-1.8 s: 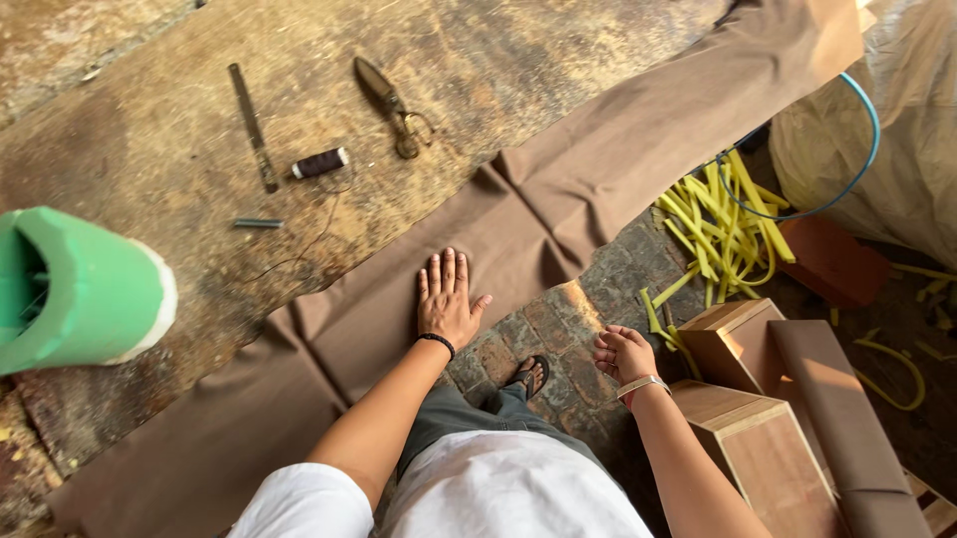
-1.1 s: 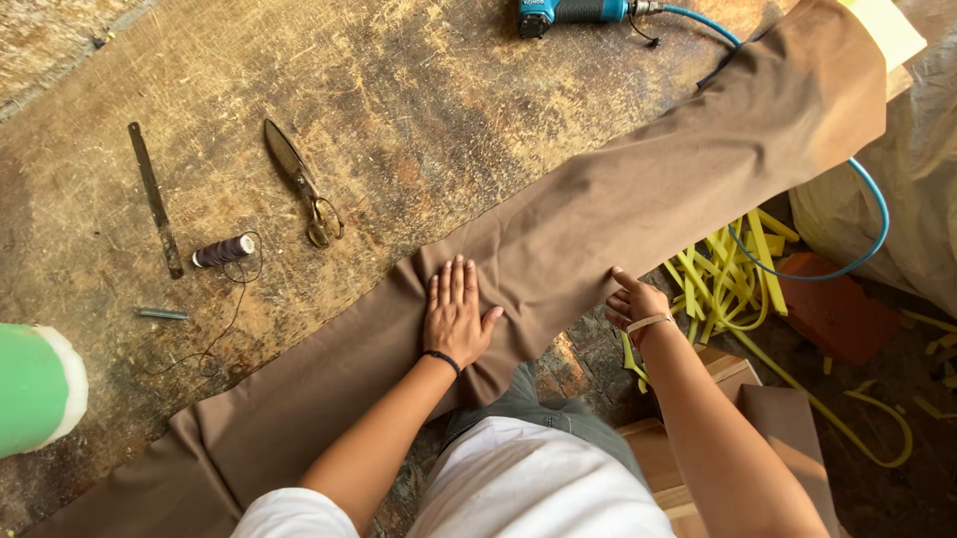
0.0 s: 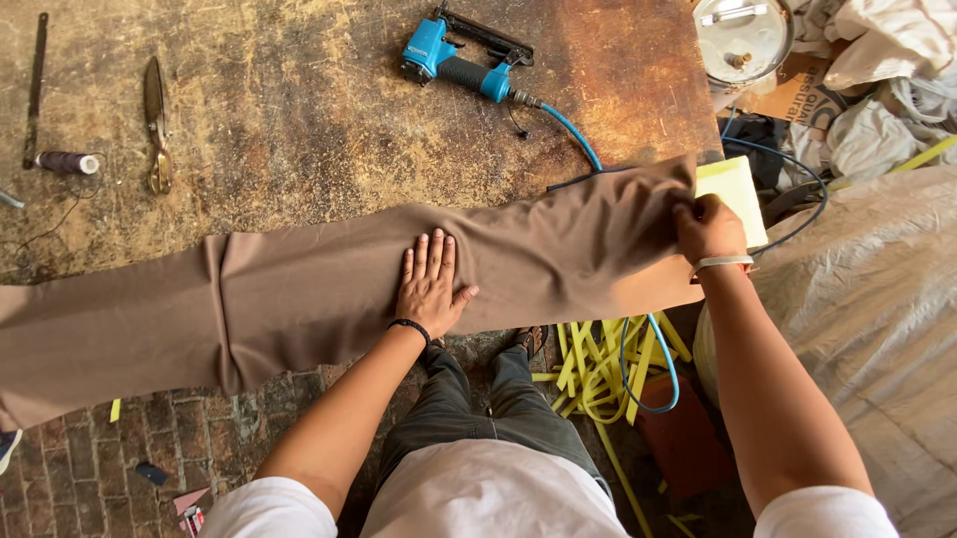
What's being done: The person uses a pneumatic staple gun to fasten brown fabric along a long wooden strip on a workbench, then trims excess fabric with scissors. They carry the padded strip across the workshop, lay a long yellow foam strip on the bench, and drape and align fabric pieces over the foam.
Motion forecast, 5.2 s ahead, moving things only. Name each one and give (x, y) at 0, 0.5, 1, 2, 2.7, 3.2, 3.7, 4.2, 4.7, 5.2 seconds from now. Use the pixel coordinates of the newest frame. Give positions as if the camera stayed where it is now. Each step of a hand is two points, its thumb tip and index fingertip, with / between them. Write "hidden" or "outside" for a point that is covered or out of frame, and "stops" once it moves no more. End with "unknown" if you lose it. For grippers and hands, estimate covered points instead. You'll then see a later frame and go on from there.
long brown fabric strip with navy flap: (344, 291) (280, 298) (234, 309) (345, 331) (365, 331) (370, 327) (369, 327) (376, 327) (368, 336) (362, 335)
left hand: (481, 283)/(449, 229) (369, 240)/(367, 229) (260, 271)/(248, 254) (452, 225)/(473, 193) (470, 225)/(489, 201) (471, 225)/(493, 207) (478, 220)/(495, 202) (485, 222)/(497, 201) (463, 268)/(473, 265) (461, 306)/(492, 294)
right hand: (672, 202)/(694, 200) (476, 269)/(475, 259) (481, 327)/(485, 337) (473, 360)/(517, 348) (497, 358)/(531, 358) (487, 356)/(511, 358) (494, 353)/(516, 356) (507, 354)/(525, 359) (483, 368)/(512, 366) (434, 335)/(491, 310)

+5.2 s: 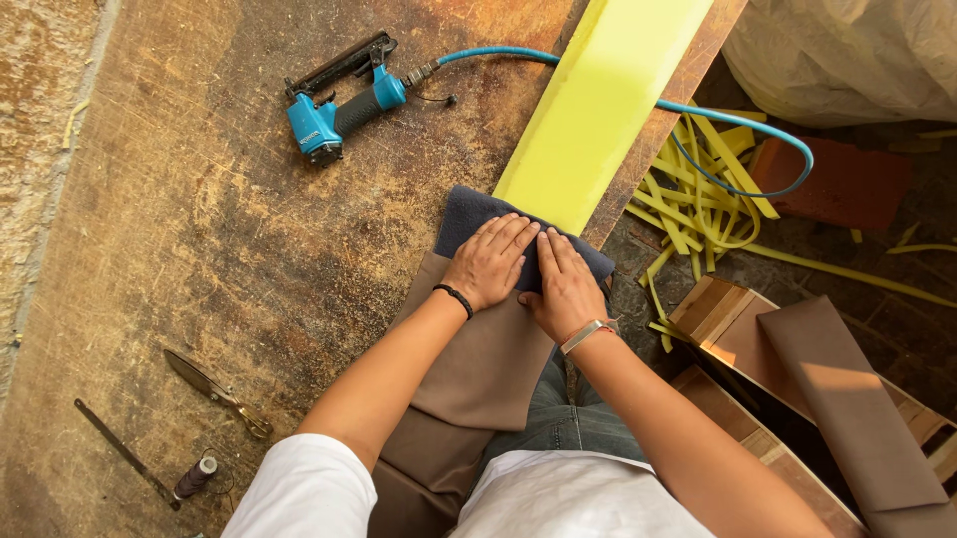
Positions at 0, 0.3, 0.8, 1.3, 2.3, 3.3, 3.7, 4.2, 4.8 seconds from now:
long brown fabric strip with navy flap: (476, 359) (472, 362) (467, 357) (462, 355) (475, 356) (481, 353) (484, 336) (359, 443) (447, 292)
left hand: (520, 259)/(532, 224) (524, 260)/(532, 228) (498, 246)/(505, 207) (498, 229)/(501, 210) (505, 229)/(512, 213) (492, 210)/(493, 199) (445, 255)/(421, 230) (418, 355)/(388, 369) (521, 220)/(465, 206)
right hand: (526, 302)/(545, 236) (531, 297)/(546, 234) (497, 293)/(507, 242) (495, 281)/(514, 245) (514, 270)/(519, 237) (574, 281)/(588, 259) (591, 253)/(599, 239) (442, 297)/(432, 280) outside

